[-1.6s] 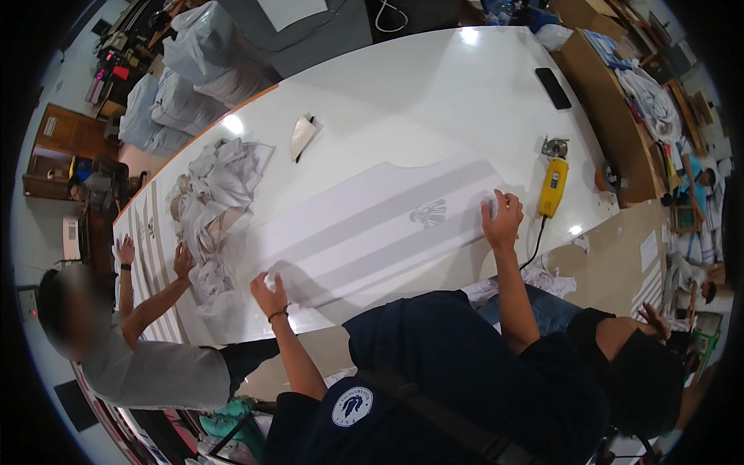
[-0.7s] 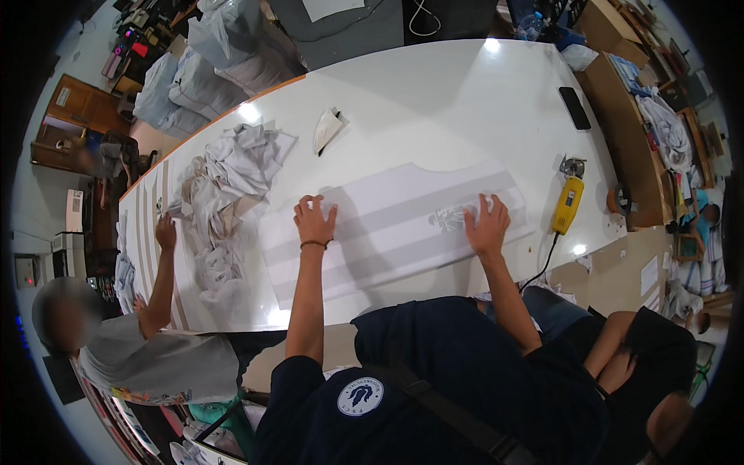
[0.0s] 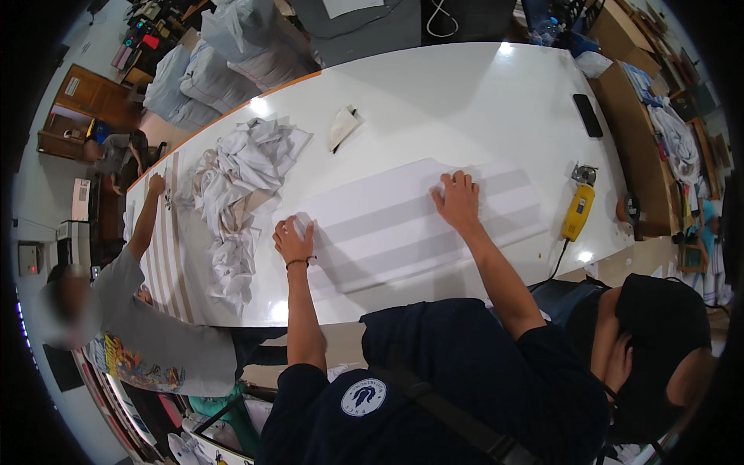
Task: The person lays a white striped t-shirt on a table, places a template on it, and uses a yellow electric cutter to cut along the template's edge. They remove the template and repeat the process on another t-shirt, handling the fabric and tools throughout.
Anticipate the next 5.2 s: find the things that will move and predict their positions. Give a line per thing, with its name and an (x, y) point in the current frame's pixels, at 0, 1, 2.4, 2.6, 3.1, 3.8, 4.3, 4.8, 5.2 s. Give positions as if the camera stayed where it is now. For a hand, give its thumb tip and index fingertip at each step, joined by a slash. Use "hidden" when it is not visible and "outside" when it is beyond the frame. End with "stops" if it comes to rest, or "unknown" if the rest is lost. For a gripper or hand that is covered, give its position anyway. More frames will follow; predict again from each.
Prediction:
white and gray striped t-shirt panel: (407, 222) (399, 225) (389, 234) (392, 230) (388, 239) (398, 232) stops
left hand: (312, 227)/(293, 218) (290, 280)/(285, 289) (271, 301)/(273, 306) (273, 294)/(276, 302) (276, 299)/(273, 309) (289, 253)/(279, 261) (272, 224)/(269, 228) (268, 219)/(261, 221) (337, 219)/(323, 214)
right hand: (437, 190)/(447, 179) (534, 227)/(548, 219) (532, 233)/(532, 236) (531, 234)/(530, 239) (530, 234)/(531, 239) (543, 233)/(547, 239) stops

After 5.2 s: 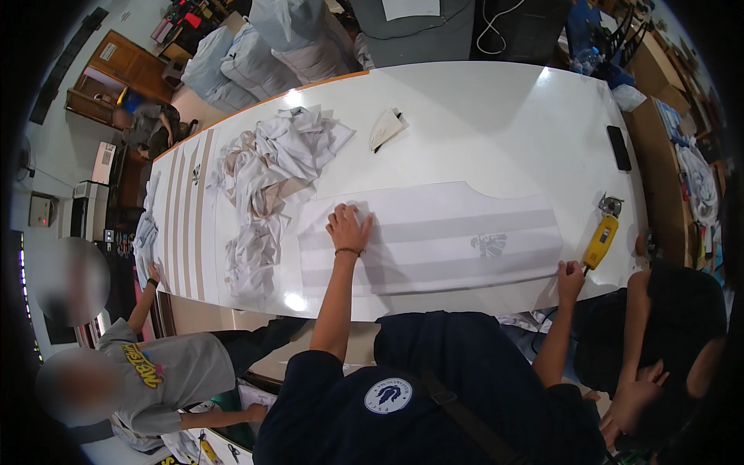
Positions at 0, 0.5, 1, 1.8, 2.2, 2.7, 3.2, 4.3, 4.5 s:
left hand: (370, 218)/(356, 211) (343, 213)/(323, 205) (332, 220)/(314, 216) (323, 240)/(302, 232) (314, 269)/(291, 258) (305, 269)/(287, 269) (298, 269)/(287, 276) (302, 272)/(297, 277) (323, 260)/(317, 259)
right hand: (564, 261)/(566, 268) (561, 263)/(565, 268) (557, 264)/(561, 267) (555, 262)/(564, 258) (548, 263)/(560, 262) (546, 266)/(556, 258) (551, 264)/(560, 263) (534, 248)/(543, 234) (534, 242)/(544, 228)

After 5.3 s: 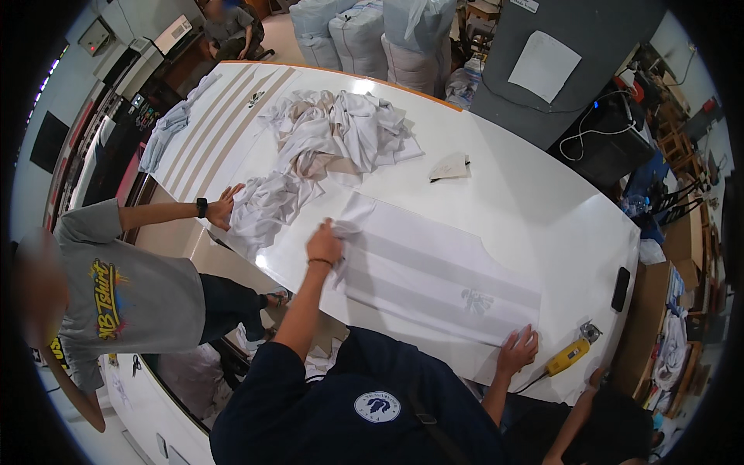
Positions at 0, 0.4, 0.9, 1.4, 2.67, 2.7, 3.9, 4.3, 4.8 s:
white and gray striped t-shirt panel: (424, 267) (425, 272) (422, 267) (422, 272) (441, 281) (440, 280) (442, 281) (382, 259) (399, 261)
left hand: (334, 239)/(329, 222) (362, 257)/(362, 247) (360, 243)/(358, 232) (328, 270)/(318, 269) (380, 259)/(382, 231) (379, 265)/(384, 238) (370, 247)/(356, 240) (306, 230)/(295, 224) (384, 268)/(385, 258)
right hand: (516, 334)/(531, 328) (517, 337)/(532, 328) (517, 337)/(531, 329) (521, 341)/(534, 332) (500, 333)/(520, 327) (498, 332)/(518, 326) (513, 337)/(530, 335) (506, 336)/(518, 337) (485, 323)/(491, 324)

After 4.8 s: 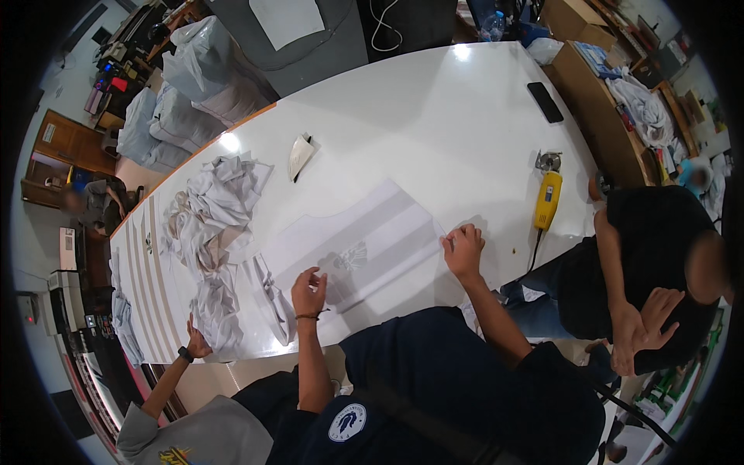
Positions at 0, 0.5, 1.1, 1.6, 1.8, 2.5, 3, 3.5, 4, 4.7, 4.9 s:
small beige curved template: (300, 155) (300, 155) (300, 155) (294, 151) (350, 183) (423, 245) stops
left hand: (324, 277)/(318, 269) (333, 270)/(321, 258) (322, 209)/(301, 196) (287, 167)/(283, 158) (329, 196)/(325, 178) (413, 273)/(406, 255) (409, 270)/(403, 251) stops
right hand: (444, 240)/(451, 237) (442, 242)/(447, 232) (458, 220)/(461, 214) (455, 218)/(459, 217) (457, 218)/(462, 215) (441, 245)/(443, 242) stops

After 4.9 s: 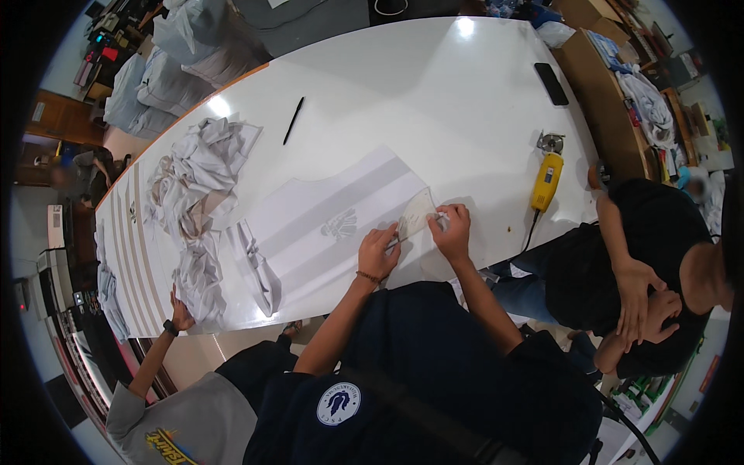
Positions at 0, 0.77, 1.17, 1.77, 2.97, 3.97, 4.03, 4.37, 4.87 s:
small beige curved template: (416, 212) (417, 213) (421, 212) (422, 224) (421, 215) (420, 215) (420, 215) (420, 215) (402, 225)
black pen: (294, 120) (294, 120) (294, 120) (294, 120) (462, 181) (403, 224) (404, 223) (449, 178) (417, 193)
left hand: (397, 245)/(397, 224) (400, 246)/(400, 226) (427, 250)/(423, 232) (441, 247)/(431, 228) (446, 249)/(426, 219) (450, 249)/(437, 226) (448, 249)/(436, 225) (445, 247)/(428, 217) (389, 245)/(382, 233)
right hand: (432, 219)/(440, 213) (432, 220)/(440, 212) (435, 217)/(442, 212) (293, 136)/(288, 124) (447, 185)/(447, 185) (402, 235)/(401, 231) (402, 235)/(401, 230) (442, 181)/(440, 176) (426, 220)/(421, 190)

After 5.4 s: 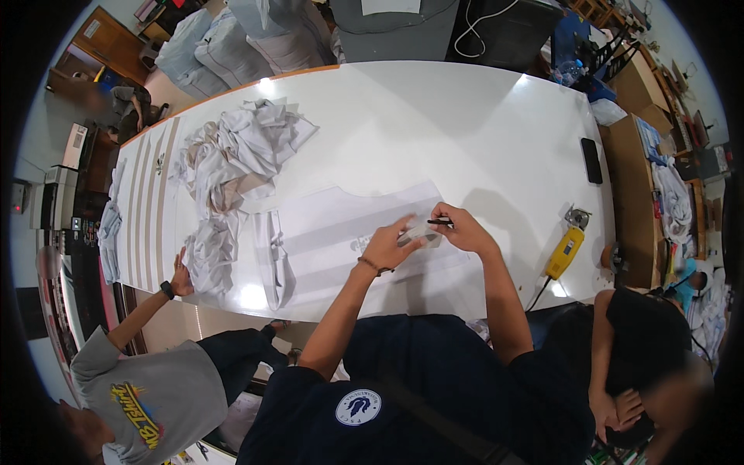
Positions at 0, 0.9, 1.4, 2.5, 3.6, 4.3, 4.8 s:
small beige curved template: (421, 230) (331, 159) (308, 159) stops
black pen: (439, 221) (335, 160) (307, 161) stops
yellow electric cutter: (566, 248) (566, 248) (566, 249) (444, 332) (451, 369) (433, 345) (425, 315)
left hand: (420, 238)/(412, 218) (327, 153)/(320, 159) (290, 174)/(270, 178) (342, 241)/(336, 217) (384, 279)/(387, 249) (391, 349)/(403, 336) (324, 235)/(320, 220)
right hand: (432, 228)/(435, 215) (533, 214)/(558, 210) (558, 243)/(560, 255) (424, 351)/(452, 340) (434, 388)/(445, 357) (411, 357)/(432, 345) (410, 338)/(436, 327)

